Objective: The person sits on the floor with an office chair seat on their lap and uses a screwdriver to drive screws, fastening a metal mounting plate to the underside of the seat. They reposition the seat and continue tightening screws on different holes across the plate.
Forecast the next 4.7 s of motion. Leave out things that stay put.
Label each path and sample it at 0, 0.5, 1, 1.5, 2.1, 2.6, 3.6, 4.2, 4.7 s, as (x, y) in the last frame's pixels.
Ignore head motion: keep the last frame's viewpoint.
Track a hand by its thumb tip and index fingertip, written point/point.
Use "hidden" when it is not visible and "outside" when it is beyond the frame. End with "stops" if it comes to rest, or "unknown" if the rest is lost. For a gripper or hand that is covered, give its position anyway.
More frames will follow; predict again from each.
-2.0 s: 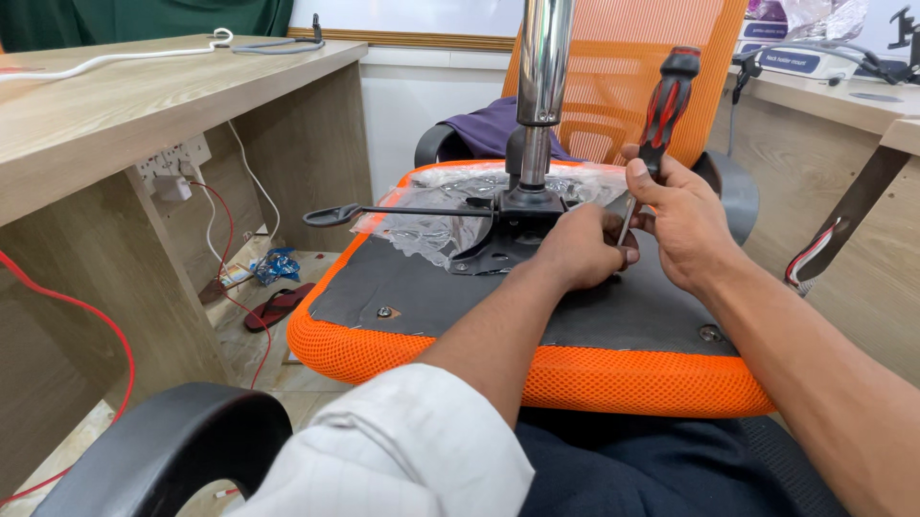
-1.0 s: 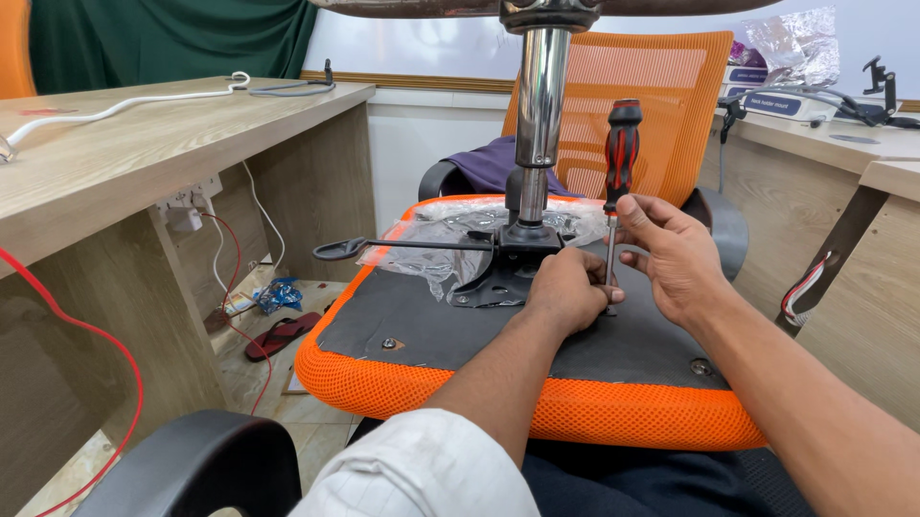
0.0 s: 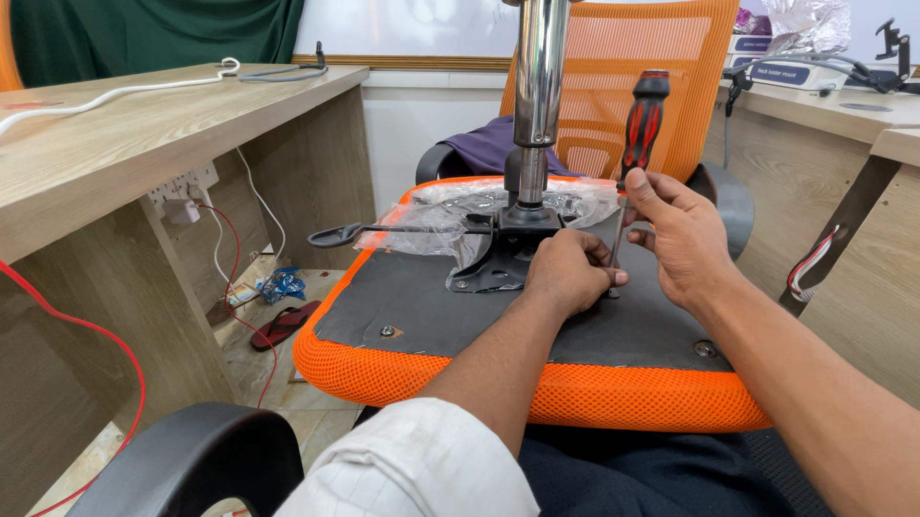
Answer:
red and black screwdriver: (632, 172) (645, 175) (647, 174) (629, 169) (654, 178) (633, 176) (639, 180) (634, 171) (636, 172)
right hand: (637, 177)/(623, 185) (631, 181)/(626, 188) (635, 177)/(627, 188) (631, 180)/(614, 191) (635, 181)/(629, 197) (605, 216)/(614, 196) (619, 216)/(619, 205) (612, 215)/(611, 201) (614, 207)/(614, 204)

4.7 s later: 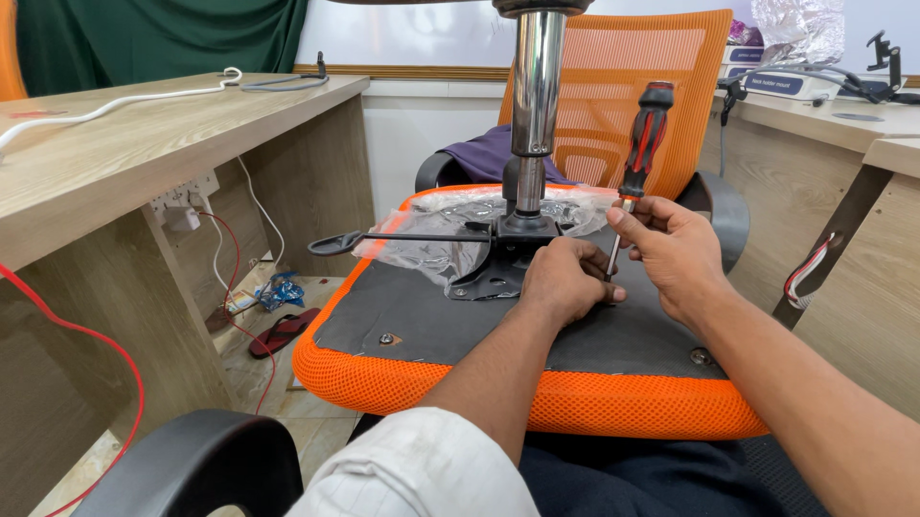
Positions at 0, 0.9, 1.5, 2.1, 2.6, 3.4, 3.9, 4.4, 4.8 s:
left hand: (617, 299)/(605, 276) (614, 297)/(604, 274) (619, 288)/(600, 268) (621, 281)/(598, 276) (628, 279)/(605, 270) (618, 274)/(610, 266) (628, 283)/(606, 277) (611, 280)/(616, 259) (622, 277)/(615, 248)
right hand: (613, 214)/(613, 211) (621, 210)/(619, 202) (598, 228)/(611, 216) (610, 227)/(608, 219) (608, 235)/(611, 225) (609, 215)/(608, 218) (625, 210)/(628, 204) (659, 159)/(634, 167) (647, 167)/(621, 177)

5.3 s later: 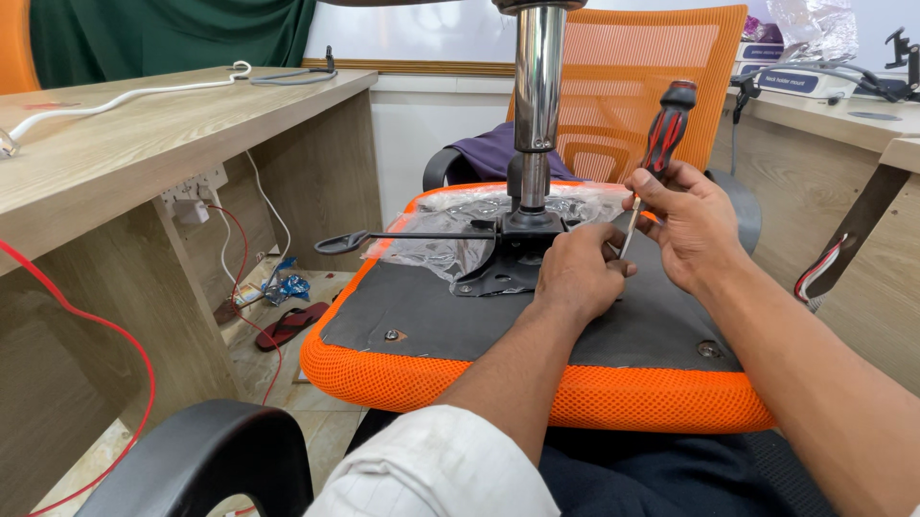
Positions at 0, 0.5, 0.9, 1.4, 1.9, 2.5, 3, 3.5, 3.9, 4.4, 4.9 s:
red and black screwdriver: (648, 175) (634, 174) (675, 190) (641, 177) (652, 180) (649, 180) (647, 181) (642, 178) (637, 178) (648, 174) (644, 169)
left hand: (629, 271)/(619, 248) (611, 270)/(627, 247) (623, 276)/(627, 257) (634, 271)/(620, 261) stops
right hand: (641, 171)/(644, 169) (652, 182)/(631, 176) (644, 186)/(635, 186) (650, 173)/(626, 181) (677, 161)/(636, 179) (669, 163)/(639, 185) (673, 166)/(628, 177) (661, 173)/(629, 183) (642, 184)/(635, 193) (648, 180)/(647, 188) (640, 180)/(639, 187)

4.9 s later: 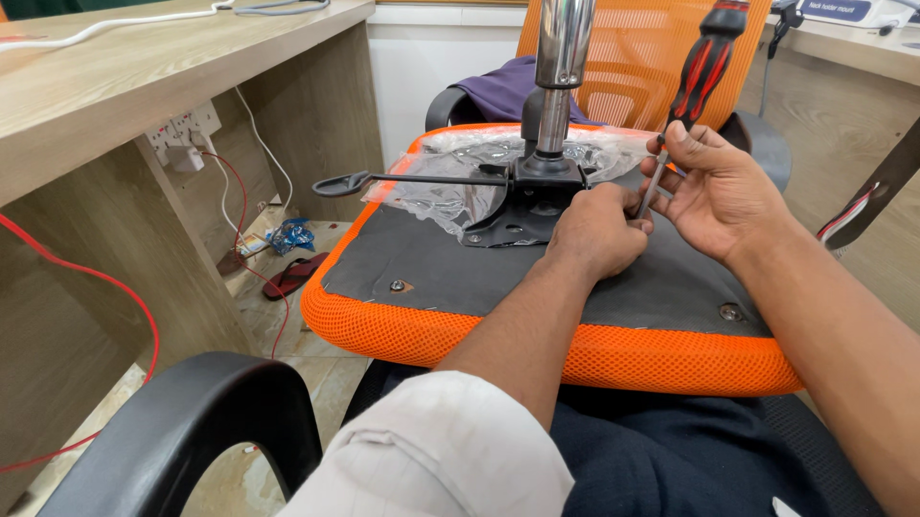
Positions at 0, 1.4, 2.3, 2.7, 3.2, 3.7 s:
red and black screwdriver: (683, 112) (667, 117) (694, 130) (700, 123) (693, 129) (692, 136)
left hand: (645, 231)/(645, 226) (653, 227)/(643, 221) (653, 234)/(650, 218) (752, 201)/(744, 208) (755, 153)/(743, 168) (722, 138)/(710, 156)
right hand: (676, 125)/(675, 133) (685, 119)/(664, 128) (703, 112)/(673, 138) stops

